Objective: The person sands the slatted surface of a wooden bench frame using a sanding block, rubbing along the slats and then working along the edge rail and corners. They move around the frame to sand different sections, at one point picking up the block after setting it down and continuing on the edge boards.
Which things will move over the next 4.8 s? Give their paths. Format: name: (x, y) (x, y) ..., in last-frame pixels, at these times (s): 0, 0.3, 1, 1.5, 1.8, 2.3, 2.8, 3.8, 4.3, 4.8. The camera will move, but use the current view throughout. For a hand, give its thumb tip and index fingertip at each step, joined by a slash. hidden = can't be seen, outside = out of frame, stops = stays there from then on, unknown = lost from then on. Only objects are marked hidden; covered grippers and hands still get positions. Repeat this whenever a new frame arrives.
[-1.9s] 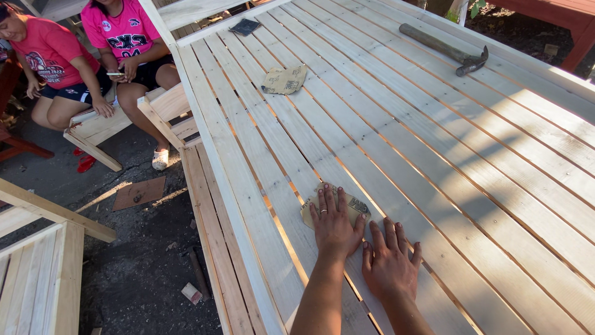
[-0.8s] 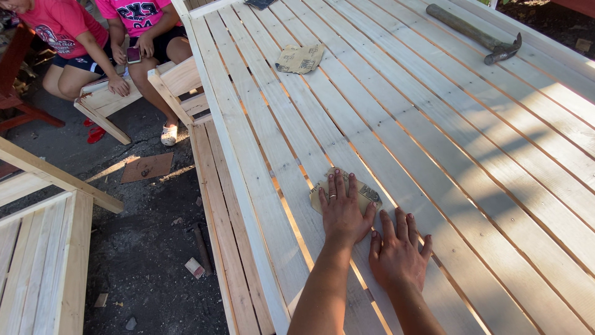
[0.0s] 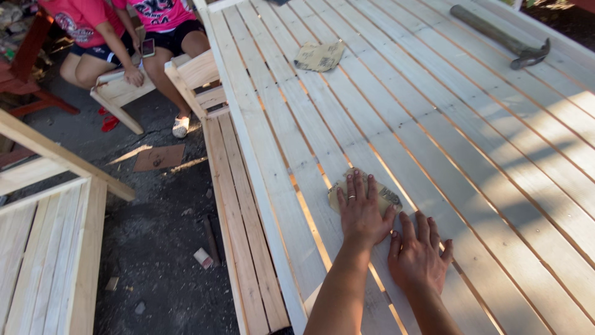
worn tan sandpaper sheet: (363, 195) (363, 208) (366, 233) outside outside outside (441, 318) (355, 286) (303, 258) hidden
left hand: (396, 208)/(368, 175) (399, 220)/(363, 186) (406, 251)/(397, 220) outside outside outside (308, 286)/(283, 256) (303, 263)/(287, 255) (234, 266)/(222, 257) outside
right hand: (397, 233)/(405, 213) (400, 224)/(408, 209) (409, 255)/(410, 247) outside outside outside (413, 330)/(421, 294) (329, 309)/(319, 275) (269, 265)/(264, 230) (183, 310)/(175, 276)

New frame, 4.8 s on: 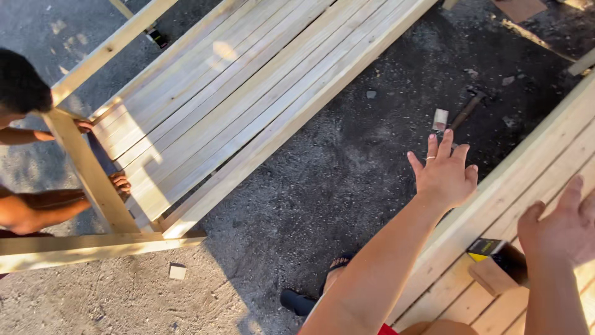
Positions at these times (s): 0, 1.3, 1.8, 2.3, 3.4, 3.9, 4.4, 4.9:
worn tan sandpaper sheet: hidden (528, 240) (517, 245) (507, 242) outside outside outside outside
left hand: (474, 170)/(464, 145) (450, 167)/(449, 143) (467, 196)/(468, 180) (455, 218)/(461, 203) outside outside outside outside
right hand: (536, 205)/(575, 180) (454, 199)/(485, 168) (487, 246)/(498, 232) (486, 252)/(495, 238) outside outside outside outside

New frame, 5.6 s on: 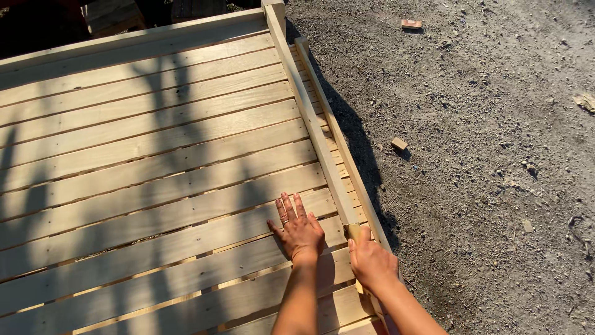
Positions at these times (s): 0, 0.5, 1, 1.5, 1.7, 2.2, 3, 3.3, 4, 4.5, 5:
worn tan sandpaper sheet: (356, 251) (320, 198) (316, 238) (309, 222) (296, 199) (268, 117) (248, 53) (247, 48) (227, 46) (225, 42) (230, 38)
left hand: (309, 214)/(293, 193) (298, 212)/(283, 193) (299, 239)/(273, 243) (299, 246)/(272, 247) (297, 224)/(270, 219) (280, 133)/(252, 124) (250, 62)/(232, 59) (247, 50)/(248, 58) (220, 65)/(218, 74) (218, 88)/(209, 97) (224, 86)/(212, 101)
right hand: (351, 241)/(364, 236) (317, 180)/(331, 160) (315, 236)/(323, 212) (301, 220)/(318, 198) (290, 193)/(305, 181) (262, 108)/(278, 111) (240, 45)/(242, 57) (242, 49)/(247, 63) (237, 42)/(211, 43) (240, 50)/(216, 53) (244, 43)/(221, 47)

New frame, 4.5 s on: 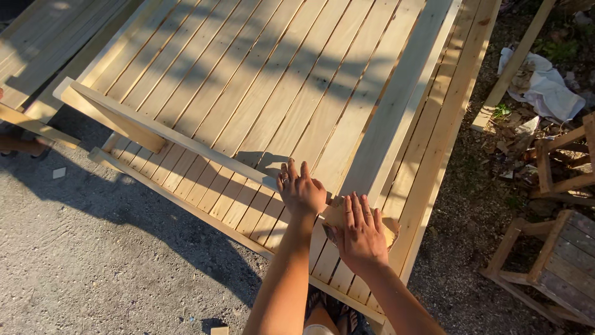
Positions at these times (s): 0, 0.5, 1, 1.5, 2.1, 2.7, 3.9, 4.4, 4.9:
worn tan sandpaper sheet: (361, 221) (361, 231) (362, 226) (341, 192) (332, 190) (281, 187) (275, 189) (281, 193) (282, 194)
left hand: (313, 176)/(303, 157) (321, 189)/(316, 168) (321, 182)/(316, 165) (303, 188)/(283, 178) (303, 201)/(282, 196) (280, 201)/(260, 203) (263, 217)/(264, 220) (265, 215)/(268, 221) (270, 216)/(277, 221)
right hand: (335, 228)/(348, 198) (342, 243)/(354, 211) (342, 243)/(346, 208) (314, 221)/(298, 191) (323, 223)/(303, 196) (295, 212)/(268, 189) (288, 203)/(266, 181) (289, 200)/(275, 177) (292, 203)/(281, 181)

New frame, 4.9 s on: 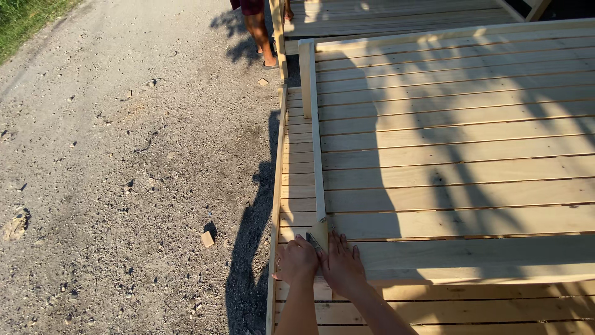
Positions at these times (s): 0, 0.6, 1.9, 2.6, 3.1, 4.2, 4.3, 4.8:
worn tan sandpaper sheet: (322, 235) (320, 235) (317, 226) (316, 219) (316, 218) (317, 231) stops
right hand: (319, 249)/(333, 229) (317, 246)/(332, 228) (317, 237)/(330, 219) (318, 229)/(331, 214) (318, 228)/(331, 213) (318, 243)/(332, 226) stops

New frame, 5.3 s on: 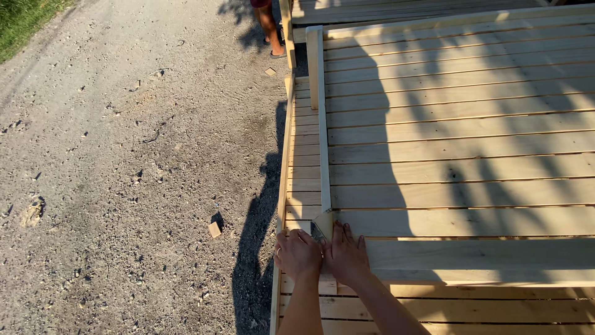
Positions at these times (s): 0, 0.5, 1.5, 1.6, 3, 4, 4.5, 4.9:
worn tan sandpaper sheet: (324, 227) (322, 216) (337, 251) (337, 249) (394, 250) (380, 261) (382, 260) (384, 258)
left hand: (300, 231)/(300, 233) (299, 230)/(299, 232) (298, 226)/(298, 226) (298, 226)/(297, 226) (344, 251)/(324, 222) (358, 283)/(331, 217) (356, 269)/(332, 219) (351, 267)/(335, 223)
right hand: (324, 241)/(339, 223) (322, 226)/(336, 211) (327, 276)/(338, 238) (319, 284)/(338, 239) (391, 280)/(392, 249) (374, 284)/(375, 252) (375, 284)/(378, 248) (376, 297)/(386, 250)

